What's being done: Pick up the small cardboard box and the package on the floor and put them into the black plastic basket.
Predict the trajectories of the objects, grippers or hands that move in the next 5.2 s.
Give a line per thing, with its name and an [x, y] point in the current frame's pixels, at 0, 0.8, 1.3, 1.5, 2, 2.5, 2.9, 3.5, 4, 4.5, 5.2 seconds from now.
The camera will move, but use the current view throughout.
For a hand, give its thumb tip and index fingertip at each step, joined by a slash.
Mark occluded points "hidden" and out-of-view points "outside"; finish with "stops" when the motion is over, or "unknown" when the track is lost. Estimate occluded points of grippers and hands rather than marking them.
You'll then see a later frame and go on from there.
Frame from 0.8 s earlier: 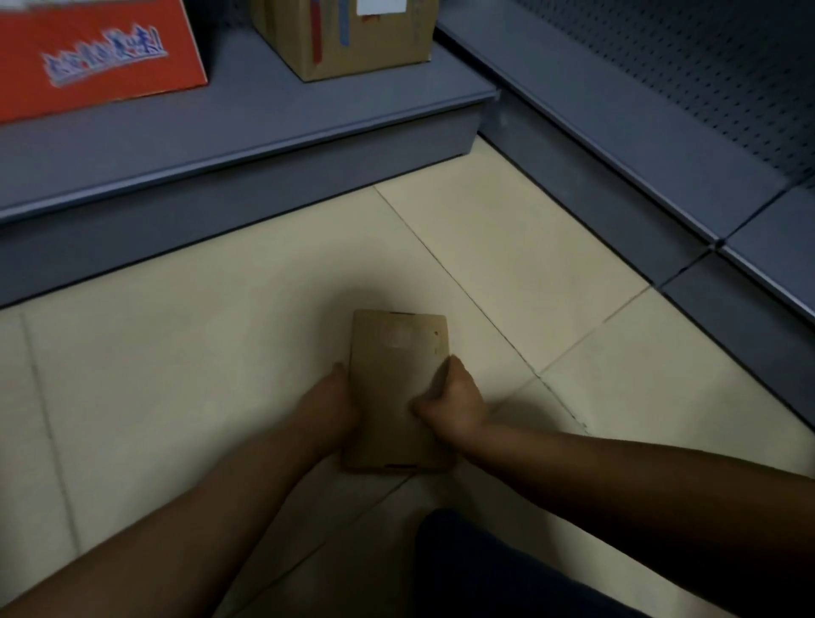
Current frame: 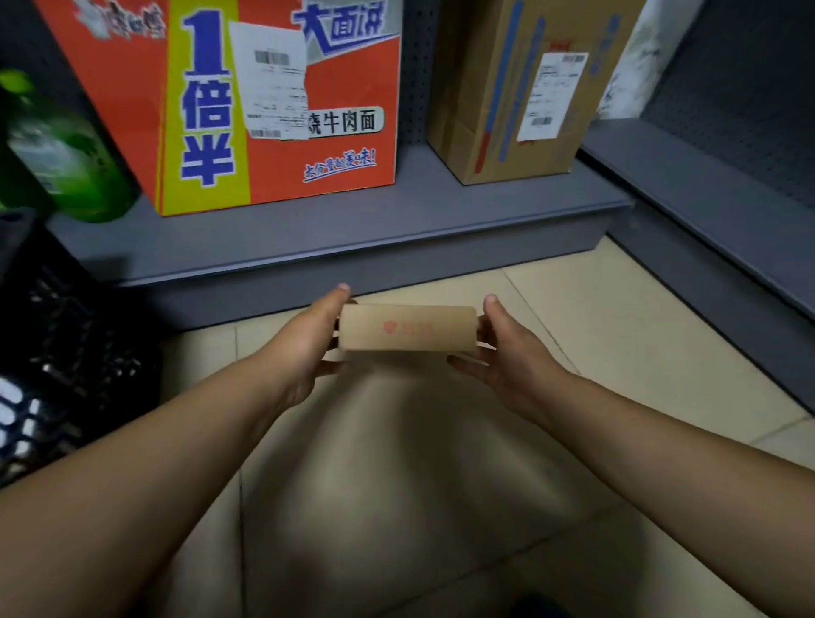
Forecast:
flat brown cardboard box with white shipping label: [409, 327] [268, 273] outside outside outside outside outside outside outside outside outside
left hand: [346, 288]/[367, 306] [214, 341]/[165, 260] outside outside outside outside outside outside outside outside outside
right hand: [484, 300]/[462, 326] [338, 307]/[347, 280] outside outside outside outside outside outside outside outside outside

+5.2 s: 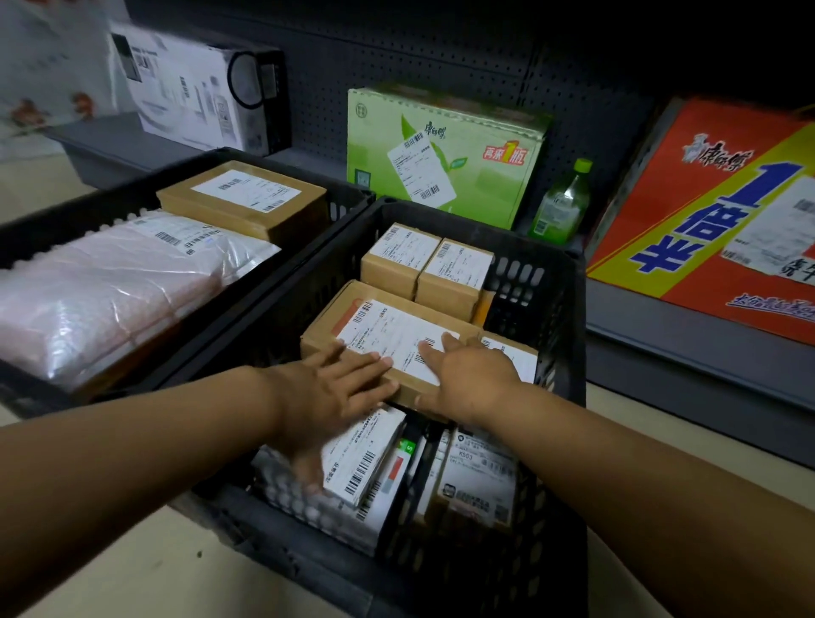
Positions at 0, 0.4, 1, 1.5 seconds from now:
left hand: [320, 485]/[396, 374] [304, 461]/[390, 377] [304, 463]/[393, 379] [444, 375]/[447, 310]
right hand: [412, 399]/[418, 336] [410, 397]/[417, 337] [423, 408]/[420, 340] [487, 365]/[474, 315]

